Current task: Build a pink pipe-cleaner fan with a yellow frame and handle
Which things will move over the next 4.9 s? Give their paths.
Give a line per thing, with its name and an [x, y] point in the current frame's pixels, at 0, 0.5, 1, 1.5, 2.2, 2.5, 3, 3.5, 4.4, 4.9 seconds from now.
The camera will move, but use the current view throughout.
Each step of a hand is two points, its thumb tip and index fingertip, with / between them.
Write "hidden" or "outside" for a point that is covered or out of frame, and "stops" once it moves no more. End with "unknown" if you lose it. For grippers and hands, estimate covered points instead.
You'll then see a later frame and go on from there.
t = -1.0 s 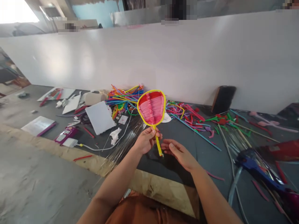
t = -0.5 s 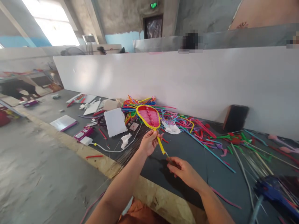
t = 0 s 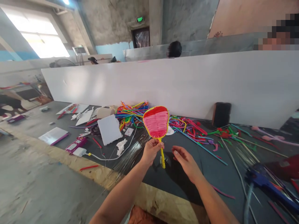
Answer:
pink pipe-cleaner fan with yellow frame and handle: [156, 125] [170, 131] [185, 149] [178, 158] [173, 161] [175, 167] [178, 167] stops
left hand: [165, 142]/[162, 144] [175, 152]/[170, 153] [174, 151]/[176, 155] [168, 143]/[168, 146] [165, 142]/[165, 144] [168, 143]/[166, 150] [164, 147]/[165, 139] [170, 188]/[171, 164] [179, 213]/[172, 211] [182, 221]/[171, 208]
right hand: [174, 150]/[172, 147] [189, 142]/[186, 138] [199, 141]/[198, 141] [191, 142]/[188, 142] [185, 145]/[180, 145] [186, 144]/[181, 146] [193, 145]/[192, 139] [176, 198]/[180, 174] [181, 182]/[179, 180] [179, 175]/[177, 179]

